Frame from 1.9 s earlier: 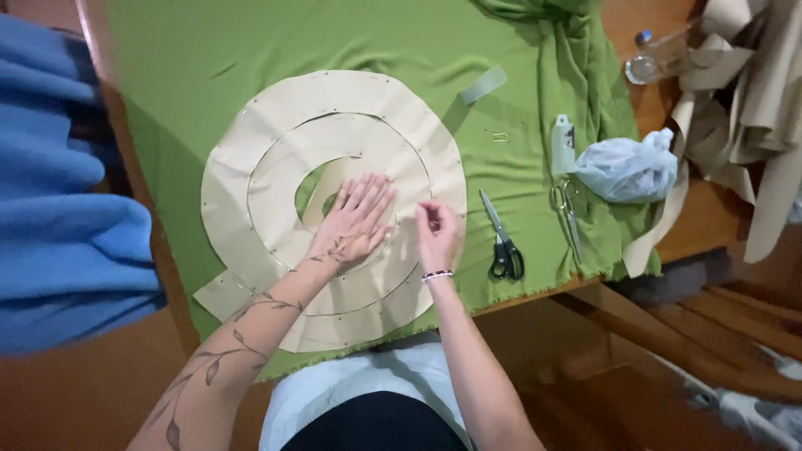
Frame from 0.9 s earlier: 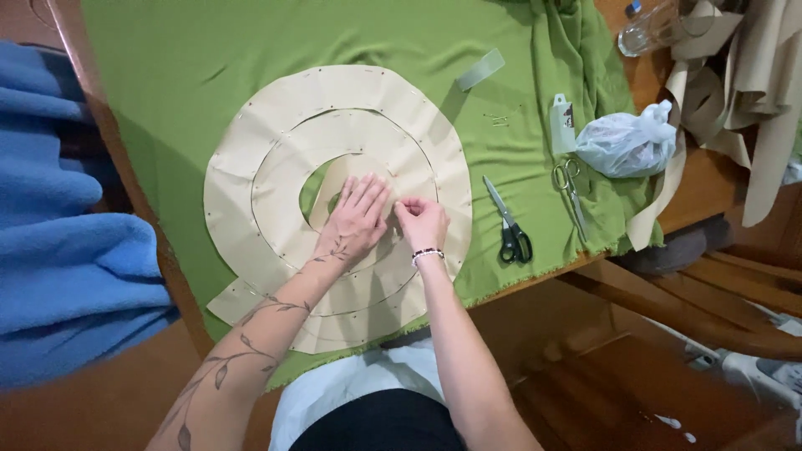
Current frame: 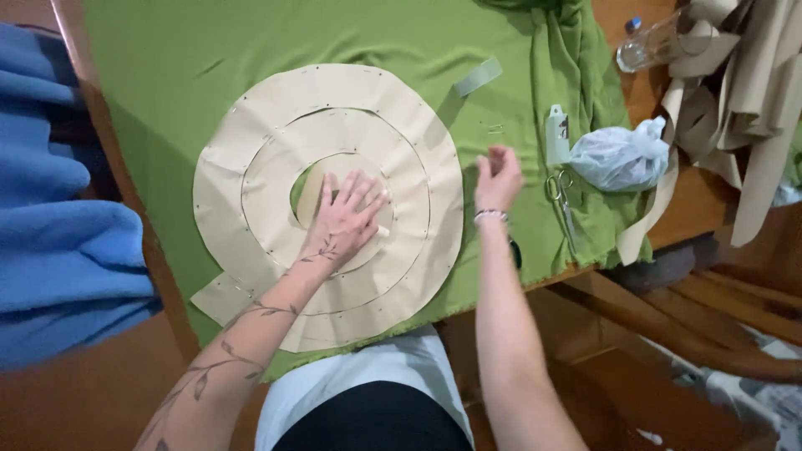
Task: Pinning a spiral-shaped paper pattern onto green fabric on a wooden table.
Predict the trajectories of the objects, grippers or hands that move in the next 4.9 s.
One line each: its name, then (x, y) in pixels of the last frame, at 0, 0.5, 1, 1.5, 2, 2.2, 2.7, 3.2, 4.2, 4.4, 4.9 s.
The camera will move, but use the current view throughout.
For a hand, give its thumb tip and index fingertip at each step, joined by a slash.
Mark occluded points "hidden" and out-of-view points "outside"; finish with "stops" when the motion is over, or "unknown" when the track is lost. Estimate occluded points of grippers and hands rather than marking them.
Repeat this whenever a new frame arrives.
sewing pin: hidden (494, 137) (483, 145) (381, 164) (369, 171) (366, 166) (358, 164) hidden hidden hidden hidden
sewing pin: hidden hidden hidden hidden hidden hidden hidden (485, 140) (332, 157) stops
left hand: (373, 220)/(387, 196) (369, 216)/(357, 179) (374, 215)/(363, 182) (371, 223)/(362, 182) (374, 223)/(353, 172) (371, 225)/(353, 170) (375, 209)/(355, 171) (378, 219)/(367, 176) (364, 204)/(336, 182) (364, 201)/(334, 179) (365, 198)/(318, 180)
right hand: (477, 161)/(485, 150) (498, 145)/(503, 128) (484, 151)/(488, 141) (390, 164)/(382, 161) (374, 176)/(374, 173) (370, 172)/(370, 169) (362, 168)/(361, 164) (480, 146)/(490, 130) (338, 158)/(332, 154) stops

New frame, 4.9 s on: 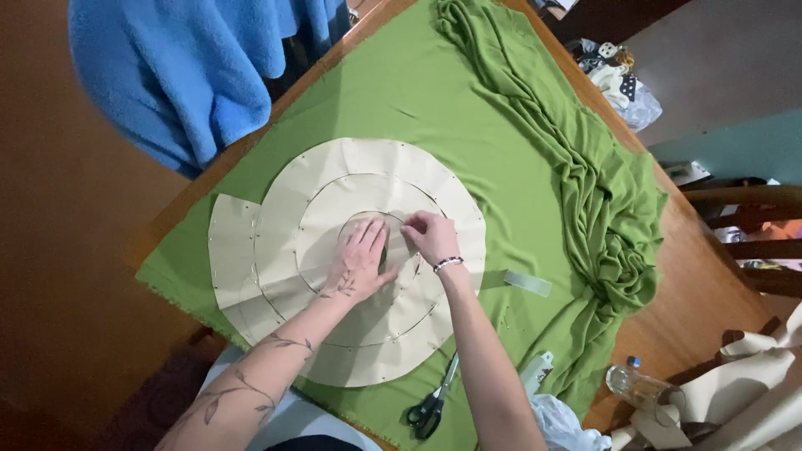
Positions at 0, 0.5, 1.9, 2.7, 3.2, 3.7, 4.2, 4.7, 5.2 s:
sewing pin: hidden hidden (504, 324) (412, 240) (373, 212) (372, 214) (366, 209) hidden hidden
left hand: (396, 269)/(386, 226) (393, 261)/(388, 221) (360, 287)/(359, 259) (370, 274)/(372, 245) (379, 267)/(369, 236) (376, 267)/(365, 234) (375, 264)/(363, 237) (370, 268)/(364, 241) (368, 251)/(364, 222)
right hand: (405, 229)/(404, 225) (400, 224)/(399, 223) (499, 329)/(509, 329) (415, 246)/(413, 237) (377, 218)/(376, 211) (379, 218)/(378, 212) (375, 211)/(372, 211) (392, 222)/(392, 212) (508, 333)/(520, 329)

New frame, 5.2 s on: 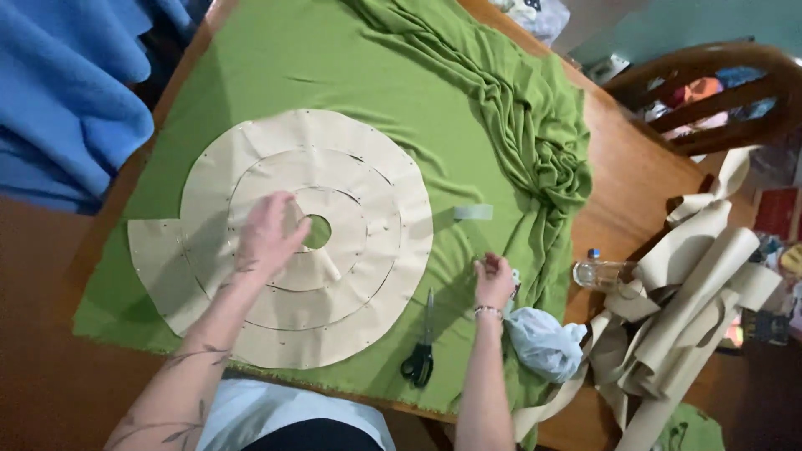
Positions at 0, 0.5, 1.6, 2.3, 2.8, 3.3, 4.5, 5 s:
sewing pin: hidden hidden (485, 268) (329, 252) (330, 227) (319, 211) (299, 201) (296, 208)
left hand: (306, 228)/(291, 201) (236, 261)/(234, 243) (252, 275)/(257, 263) (311, 255)/(325, 239) (303, 256)/(317, 226) (262, 271)/(270, 258) (290, 231)/(289, 222) (293, 225)/(289, 213)
right hand: (473, 265)/(483, 257) (483, 266)/(487, 265) (482, 274)/(484, 268) (328, 255)/(332, 255) (329, 234)/(330, 230) (325, 215)/(320, 211) (308, 212)/(311, 209) (305, 213)/(306, 206)

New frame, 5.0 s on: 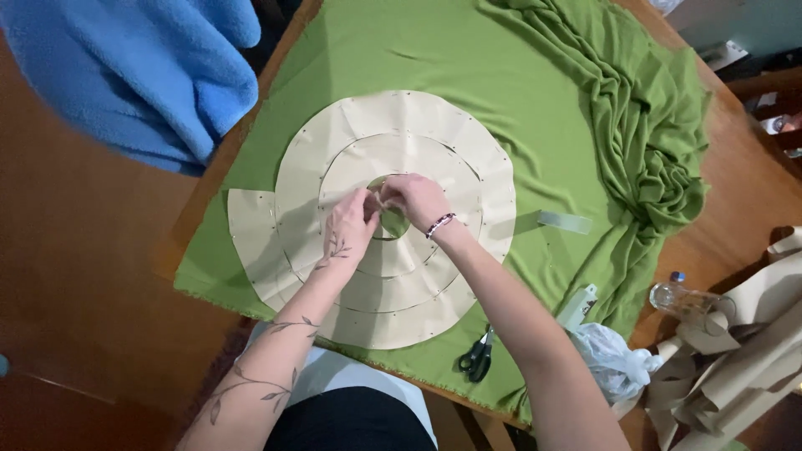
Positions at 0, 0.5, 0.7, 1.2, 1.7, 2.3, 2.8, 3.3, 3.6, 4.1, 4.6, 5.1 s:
sewing pin: hidden hidden (546, 264) (499, 254) (366, 224) (363, 221) (362, 218) (362, 212) (361, 210) (362, 213) hidden hidden
left hand: (377, 214)/(374, 202) (372, 235)/(374, 220) (343, 213)/(351, 198) (352, 211)/(356, 206) (365, 208)/(367, 203) (353, 217)/(364, 205) (351, 219)/(365, 204) (355, 220)/(361, 208) (351, 221)/(361, 204) (347, 215)/(357, 208) (360, 259)/(380, 219) (429, 261)/(446, 228)
right hand: (387, 202)/(390, 195) (541, 266)/(557, 261) (541, 264)/(556, 260) (491, 260)/(498, 254) (363, 230)/(364, 226) (361, 227)/(362, 225) (360, 223)/(363, 220) (361, 218)/(365, 216) (360, 214)/(378, 223) (361, 216)/(380, 226) (495, 280)/(504, 281) (536, 253)/(548, 247)

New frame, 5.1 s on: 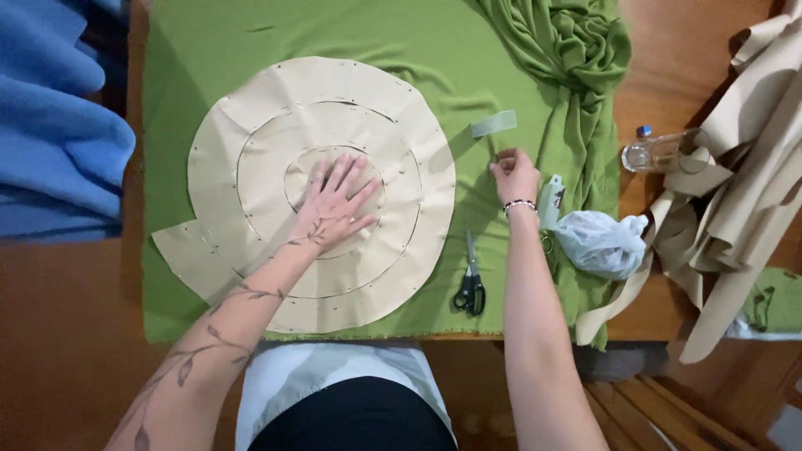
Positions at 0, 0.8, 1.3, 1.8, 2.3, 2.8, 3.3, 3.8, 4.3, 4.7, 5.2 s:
small translucent plastic pin box: (494, 124) (494, 124) (494, 124) (494, 124) (494, 124) (494, 124) (494, 124) (494, 124) (494, 124) (494, 124) (491, 177)
sewing pin: hidden (496, 204) (373, 201) (352, 200) (351, 197) (350, 196) (350, 191) (348, 188) hidden hidden hidden
left hand: (375, 219)/(378, 180) (254, 184)/(263, 173) (329, 207)/(339, 191) (337, 208)/(343, 183) (335, 209)/(339, 184) (333, 211)/(338, 185) (332, 212)/(338, 185) (335, 202)/(333, 180) (339, 206)/(341, 180) (366, 238)/(361, 186) (479, 192)/(508, 173)
right hand: (491, 168)/(499, 157) (494, 207)/(497, 205) (373, 204)/(375, 199) (356, 206)/(354, 202) (355, 204)/(355, 201) (354, 201)/(354, 198) (354, 196)/(354, 194) (351, 192)/(350, 188) (354, 201)/(367, 197) (490, 140)/(523, 108) (503, 188)/(511, 167)

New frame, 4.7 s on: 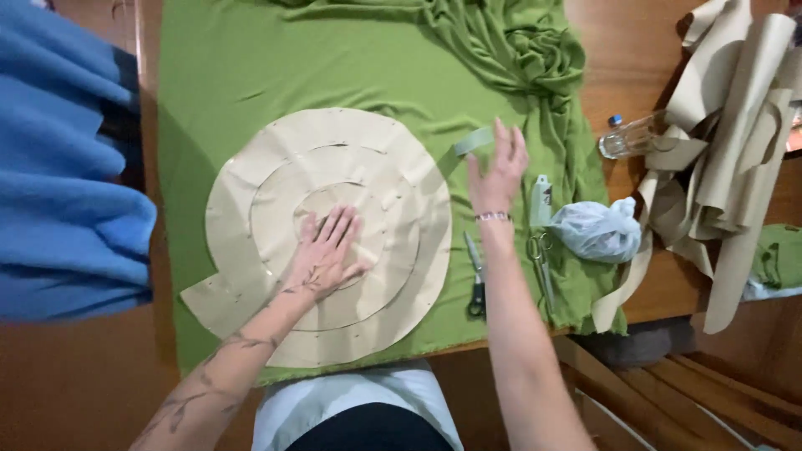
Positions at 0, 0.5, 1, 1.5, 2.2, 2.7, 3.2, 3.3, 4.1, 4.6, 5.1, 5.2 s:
small translucent plastic pin box: (471, 142) (481, 188) (475, 184) (497, 157) (478, 141) stops
sewing pin: hidden hidden hidden hidden hidden hidden (441, 249) (421, 265) (376, 254) (354, 240) (349, 245) (349, 245)
left hand: (373, 265)/(360, 218) (470, 205)/(493, 183) (483, 188)/(488, 181) (494, 166)/(501, 143) (456, 192)/(449, 160) (313, 312)/(312, 297) (312, 322)/(315, 312) (307, 327)/(311, 315) (358, 315)/(349, 286) (376, 295)/(348, 273) (363, 280)/(333, 269) (360, 280)/(332, 269)
right hand: (470, 156)/(494, 123) (492, 197)/(495, 177) (481, 189)/(483, 178) (514, 148)/(516, 148) (492, 190)/(503, 173) (495, 213)/(488, 202) (446, 249)/(446, 238) (425, 269)/(426, 258) (379, 255)/(378, 252) (358, 244)/(354, 241) stops

